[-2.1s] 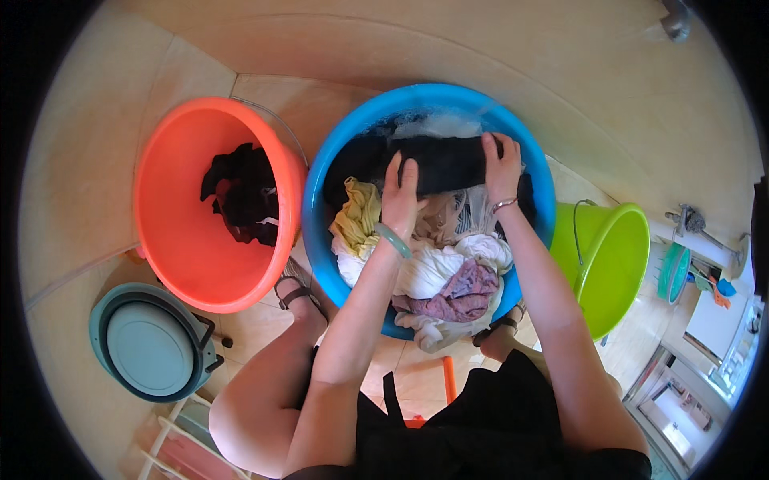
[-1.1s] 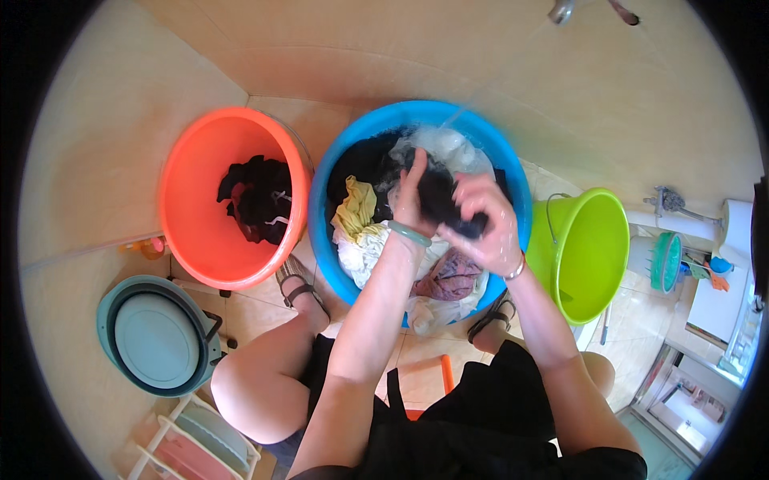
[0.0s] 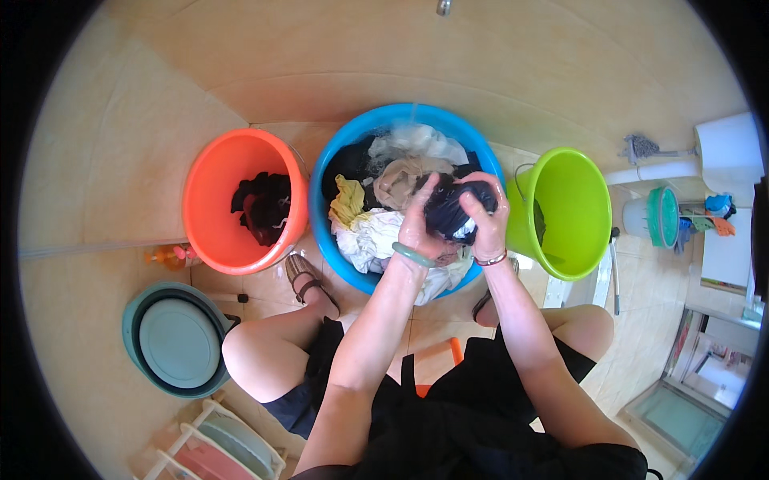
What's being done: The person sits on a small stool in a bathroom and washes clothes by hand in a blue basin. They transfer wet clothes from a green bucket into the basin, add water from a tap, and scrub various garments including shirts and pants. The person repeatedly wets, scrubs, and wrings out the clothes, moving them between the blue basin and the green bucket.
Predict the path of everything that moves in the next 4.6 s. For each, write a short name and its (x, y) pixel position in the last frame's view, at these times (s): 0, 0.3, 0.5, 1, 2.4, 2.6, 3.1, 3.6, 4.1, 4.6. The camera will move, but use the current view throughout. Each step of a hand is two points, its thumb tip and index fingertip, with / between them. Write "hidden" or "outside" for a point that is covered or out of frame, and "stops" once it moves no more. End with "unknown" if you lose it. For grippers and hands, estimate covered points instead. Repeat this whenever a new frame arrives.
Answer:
small dark navy garment: (454, 208) (452, 190) (457, 197) (470, 234) (607, 189) (586, 202) (544, 201) stops
beige garment: (402, 180) (402, 180) (402, 180) (402, 180) (402, 180) (402, 180) (402, 180) (427, 141) (391, 168) (391, 168)
left hand: (431, 177)/(452, 183) (458, 185)/(443, 162) (467, 199)/(473, 185) (477, 246)/(489, 240) (587, 175)/(573, 174) (565, 185)/(562, 175) (387, 189)/(379, 185) (395, 107)/(394, 105) (385, 183)/(372, 165) (381, 159)/(393, 156)
right hand: (460, 196)/(467, 182) (492, 170)/(471, 166) (480, 167)/(460, 163) (456, 191)/(437, 174) (659, 161)/(643, 155) (620, 179)/(612, 176) (507, 181)/(505, 175) (432, 166)/(430, 159) (398, 168)/(404, 148) (394, 177)/(395, 169)

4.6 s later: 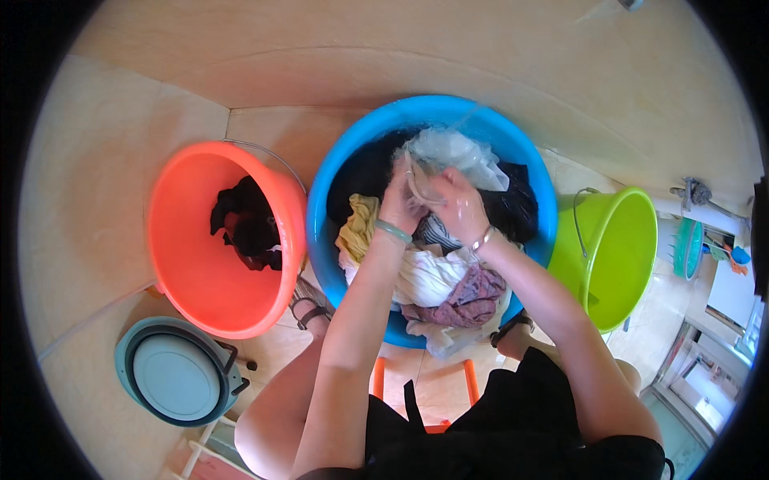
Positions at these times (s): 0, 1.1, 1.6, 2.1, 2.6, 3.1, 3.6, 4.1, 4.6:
beige garment: (421, 182) (419, 181) (438, 205) (511, 254) (511, 269) (527, 314) (508, 281) (555, 247) (604, 238)
left hand: (406, 166)/(421, 161) (408, 172)/(402, 165) (413, 167)/(437, 166) (521, 218)/(513, 181) (536, 265)/(543, 251) (553, 309)/(546, 308) (517, 287)/(499, 273) (565, 263)/(524, 203) (603, 238)/(592, 219)
right hand: (425, 198)/(427, 187) (438, 182)/(435, 172) (446, 240)/(442, 231) (523, 209)/(491, 194) (511, 229)/(495, 214) (539, 262)/(509, 220) (521, 227)/(509, 254) (592, 212)/(557, 194) (630, 240)/(626, 230)

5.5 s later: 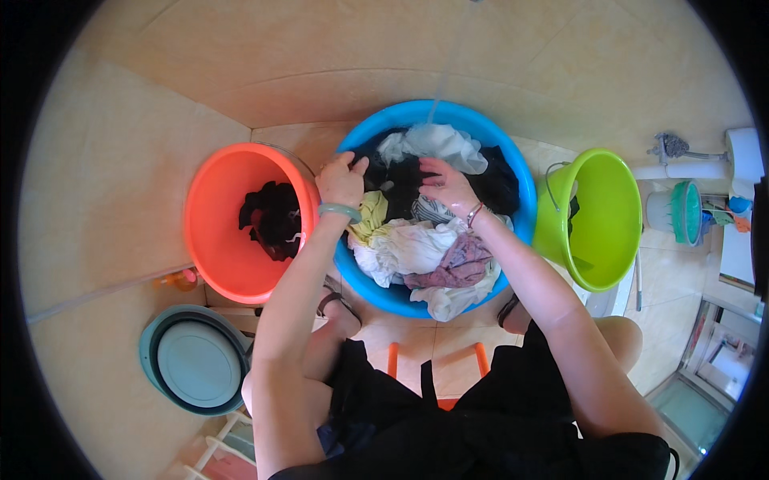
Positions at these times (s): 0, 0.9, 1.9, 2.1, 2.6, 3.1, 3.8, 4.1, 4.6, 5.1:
small white garment: (435, 145) (445, 150) (450, 153) (445, 182) (418, 194) (425, 165) (415, 163) (420, 169) (433, 184) (424, 175)
left hand: (363, 160)/(354, 159) (368, 197)/(356, 198) (414, 153)/(418, 158) (425, 134)/(449, 141) (404, 167)/(418, 169) (405, 158)/(398, 149) (403, 143)/(426, 148) (401, 151)/(437, 157) (420, 162)/(428, 167) (408, 167)/(402, 160)
right hand: (419, 192)/(420, 160) (456, 176)/(473, 158) (463, 165)/(456, 143) (468, 240)/(447, 226) (410, 185)/(417, 183) (447, 155)/(453, 132) (414, 200)/(410, 190) (383, 233)/(374, 204) (430, 157)/(434, 159) (435, 169)/(444, 162)

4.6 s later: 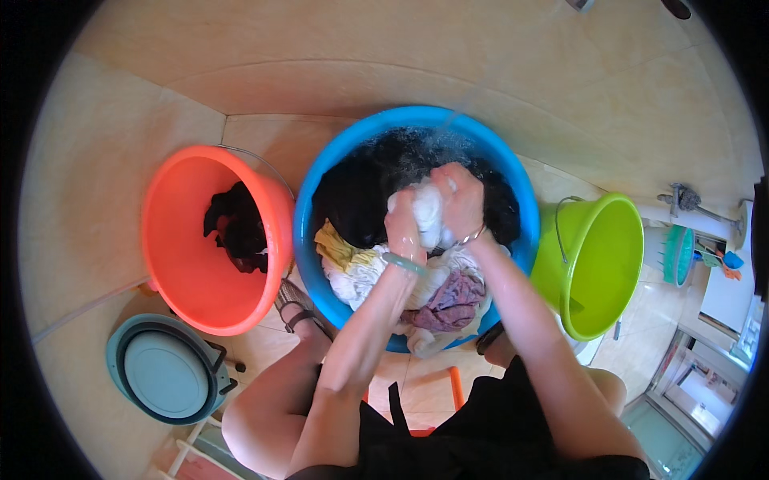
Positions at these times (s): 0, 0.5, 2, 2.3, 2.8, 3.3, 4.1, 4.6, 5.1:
small white garment: (429, 212) (416, 190) (433, 179) (429, 181) (427, 176) (475, 216) (479, 269) (493, 284) (486, 320)
left hand: (418, 186)/(426, 190) (400, 181)/(393, 171) (420, 181)/(395, 162) (418, 192)/(404, 165) (416, 175)/(395, 164) (420, 195)/(440, 186) (438, 228)/(454, 221) (509, 311)/(512, 319) (481, 369)/(496, 367)
right hand: (431, 183)/(435, 185) (429, 184)/(440, 177) (456, 166)/(469, 161) (436, 189)/(451, 178) (443, 191)/(450, 174) (531, 213)/(529, 174) (528, 261)/(512, 231) (507, 223)/(487, 224) (453, 271)/(448, 287)

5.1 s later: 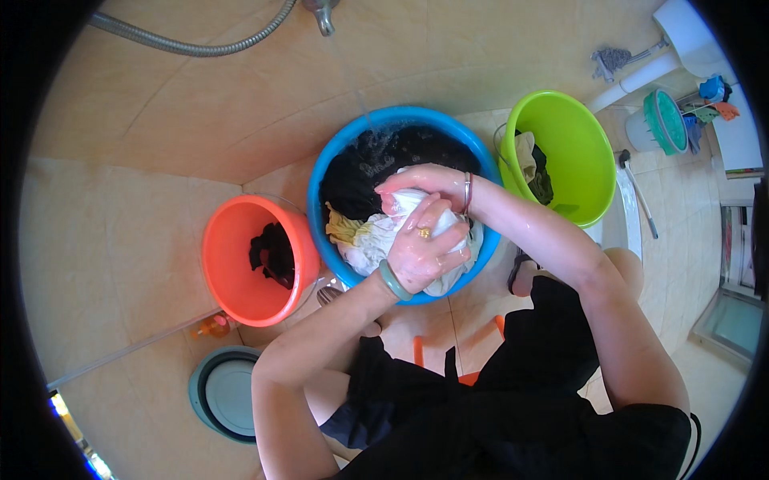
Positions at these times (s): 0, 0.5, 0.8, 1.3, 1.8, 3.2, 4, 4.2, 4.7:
small white garment: (427, 215) (414, 213) (426, 183) (474, 156) (558, 142) hidden (544, 153) stops
left hand: (451, 260)/(459, 253) (446, 253)/(461, 244) (398, 184)/(394, 175) (418, 137)/(452, 145) (532, 140)/(524, 135) (277, 49)/(316, 27) (297, 97)/(316, 84) (392, 179)/(386, 166) (409, 210)/(399, 204)
right hand: (382, 189)/(389, 202) (380, 201)/(392, 213) (439, 137)/(419, 161) (490, 119)/(485, 121) (566, 129)/(569, 130) outside (385, 38)/(370, 37) (424, 172)/(420, 173) (409, 93)/(405, 86)

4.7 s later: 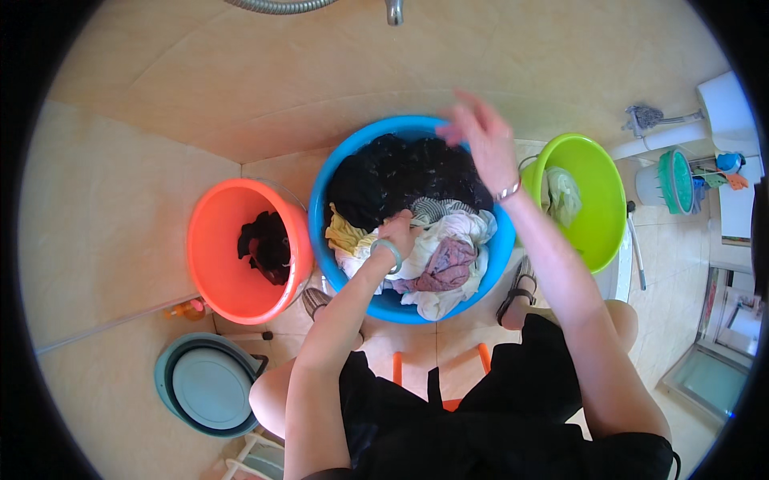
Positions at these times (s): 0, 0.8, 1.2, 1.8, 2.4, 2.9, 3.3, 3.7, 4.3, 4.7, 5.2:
black-and-white striped garment: (433, 211) (451, 220) (467, 182) (413, 165) (418, 192) (403, 188) (411, 189) (426, 182) (425, 197) (404, 199) (418, 208)
left hand: (420, 226)/(411, 218) (441, 225)/(431, 215) (453, 175)/(444, 164) (383, 183)/(370, 161) (403, 189)/(397, 184) (379, 161)/(394, 146) (392, 164)/(407, 174) (392, 175)/(391, 176) (412, 183)/(398, 182) (382, 163)/(407, 163) (394, 180)/(404, 182)
right hand: (459, 110)/(453, 101) outside (479, 178)/(464, 155) (424, 158)/(437, 132) (427, 182)/(432, 178) (396, 249)/(380, 231) (384, 204)/(390, 188) (429, 152)/(438, 150) (432, 180)/(435, 171) (389, 262)/(386, 245) (403, 175)/(408, 176)

